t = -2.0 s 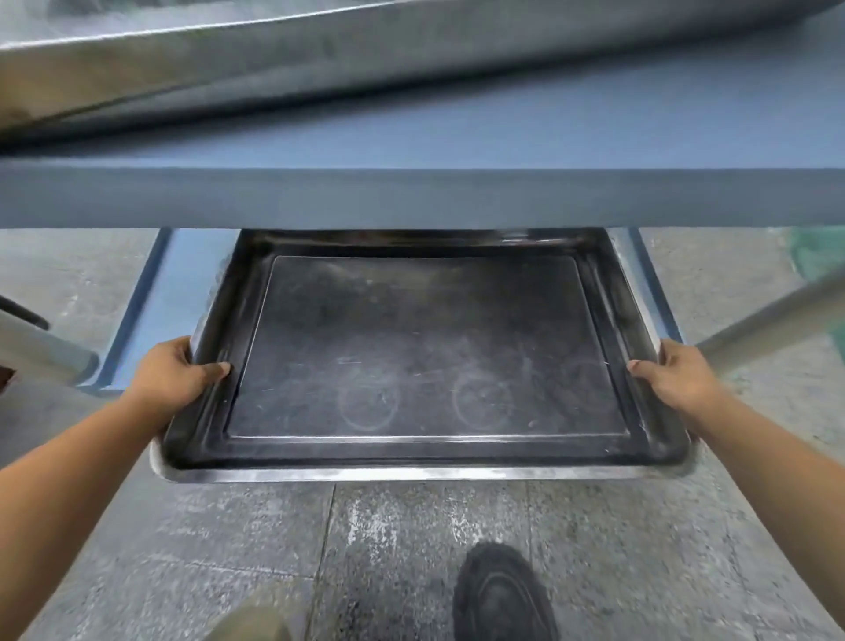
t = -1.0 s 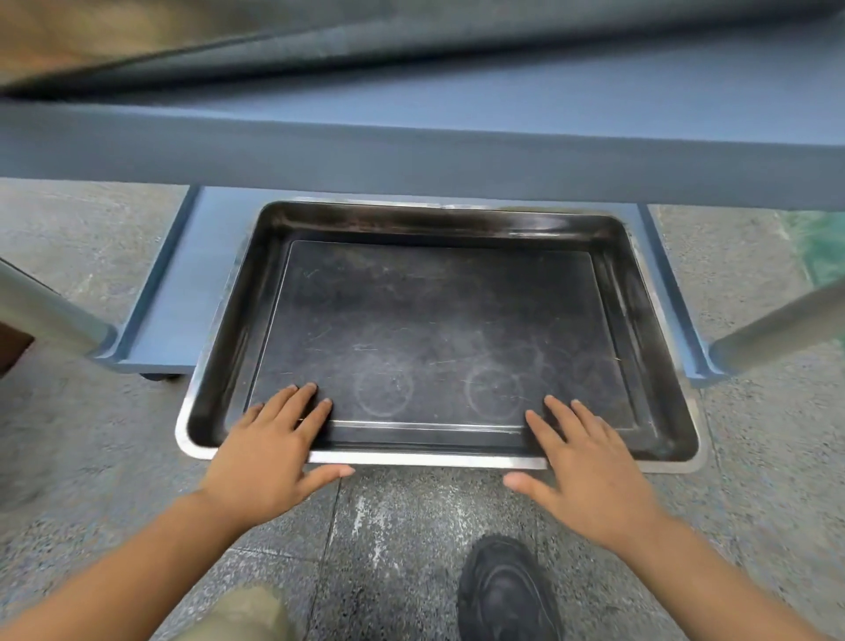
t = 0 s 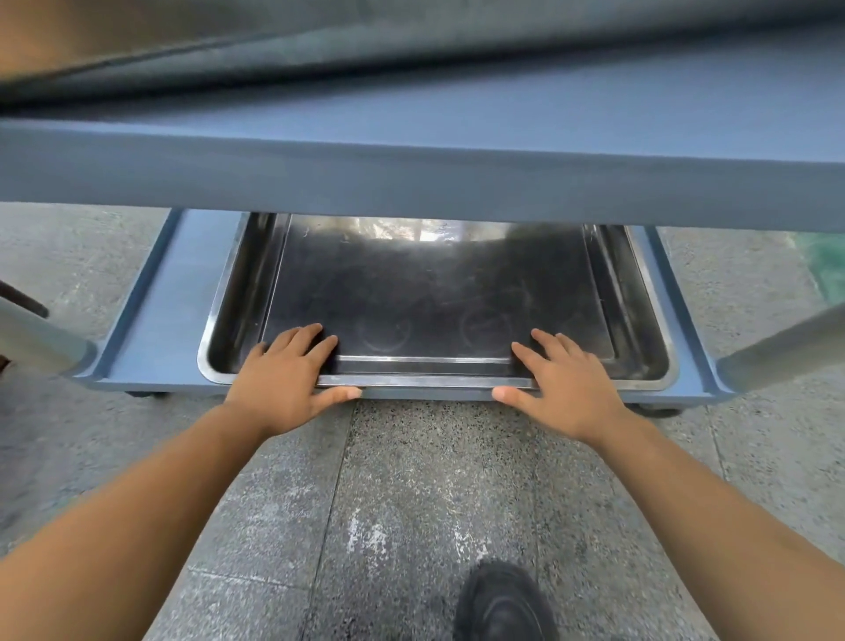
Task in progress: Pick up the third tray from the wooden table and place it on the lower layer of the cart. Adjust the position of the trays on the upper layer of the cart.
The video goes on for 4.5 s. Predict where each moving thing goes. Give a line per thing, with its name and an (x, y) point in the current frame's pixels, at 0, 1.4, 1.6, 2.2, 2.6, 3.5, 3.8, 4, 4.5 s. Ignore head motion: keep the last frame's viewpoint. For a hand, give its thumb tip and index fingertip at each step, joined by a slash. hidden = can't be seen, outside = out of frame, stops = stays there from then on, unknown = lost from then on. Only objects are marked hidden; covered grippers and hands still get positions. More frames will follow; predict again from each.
dark steel tray: (438, 283) (416, 267) (417, 277) (181, 201) stops
left hand: (357, 385)/(332, 335) (391, 363)/(342, 342) (387, 386)/(338, 333) unknown
right hand: (495, 386)/(514, 341) (504, 337)/(531, 289) (509, 362)/(528, 303) unknown

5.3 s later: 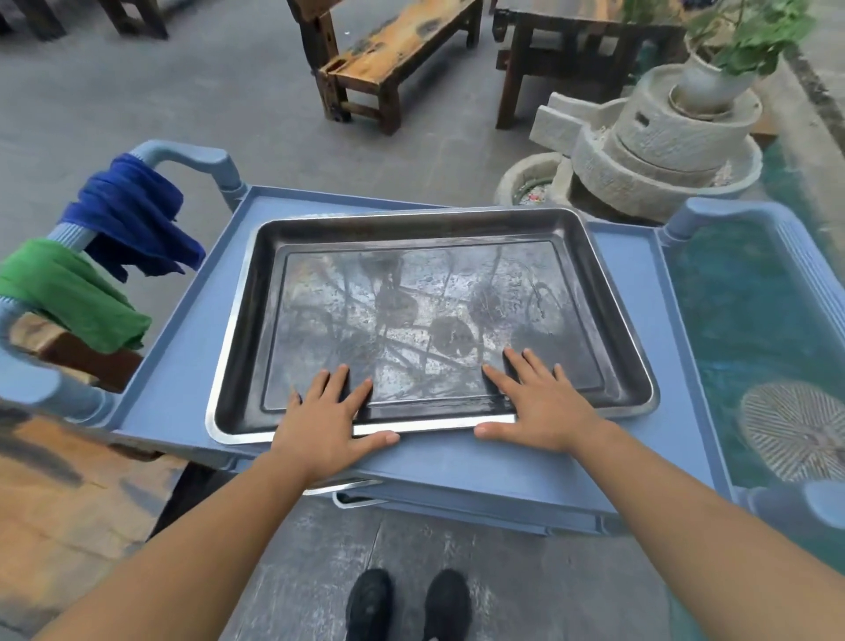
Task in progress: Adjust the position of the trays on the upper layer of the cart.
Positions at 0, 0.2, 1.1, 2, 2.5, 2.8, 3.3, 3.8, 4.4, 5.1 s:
wet shiny steel tray: (341, 485) (341, 485) (341, 485) (341, 485) (341, 485) (341, 485) (341, 485) (404, 454) (415, 427) (422, 430)
scuffed steel tray: (425, 321) (436, 314) (436, 337) (434, 357) (434, 348) stops
left hand: (393, 433)/(368, 375) (385, 419)/(368, 361) (371, 455)/(355, 386) (361, 490)/(350, 414) (360, 492)/(341, 436) (329, 578)/(320, 513) (375, 507)/(361, 484) (400, 491)/(380, 452) (386, 463)/(372, 436) (384, 485)/(366, 456)
right hand: (476, 431)/(485, 361) (468, 426)/(485, 360) (459, 469)/(483, 396) (450, 509)/(482, 426) (451, 530)/(485, 447) (459, 625)/(489, 545) (450, 531)/(476, 484) (460, 470)/(474, 427) (443, 472)/(470, 461) (440, 498)/(469, 485)

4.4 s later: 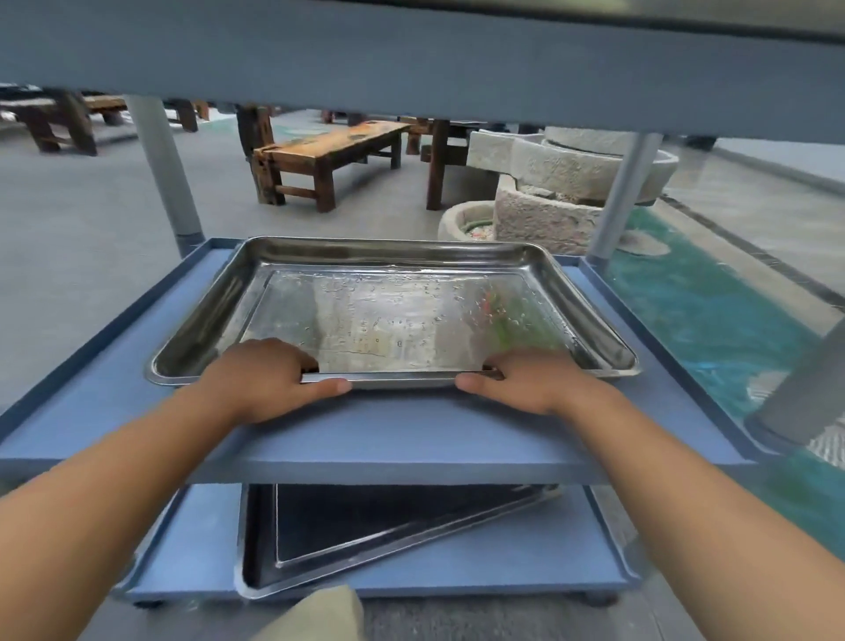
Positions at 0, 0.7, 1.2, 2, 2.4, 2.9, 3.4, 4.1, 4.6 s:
dark steel tray: (389, 513) (389, 513) (389, 513) (389, 513) (389, 513) (393, 493) (409, 482) (406, 492) (406, 503)
wet shiny steel tray: (396, 315) (406, 334) (417, 357) (399, 363) stops
left hand: (345, 386)/(314, 379) (344, 413)/(304, 406) (339, 460)/(309, 425) (310, 526)/(304, 466) (335, 572)/(324, 554) (361, 577)/(332, 537) (347, 529)/(332, 498) (359, 552)/(328, 510) (352, 596)/(319, 546)
right hand: (457, 380)/(493, 390) (464, 415)/(505, 419) (478, 462)/(503, 431) (492, 533)/(483, 472) (449, 581)/(437, 546) (458, 534)/(475, 487) (451, 526)/(479, 489) (450, 552)/(472, 506) (453, 597)/(479, 539)

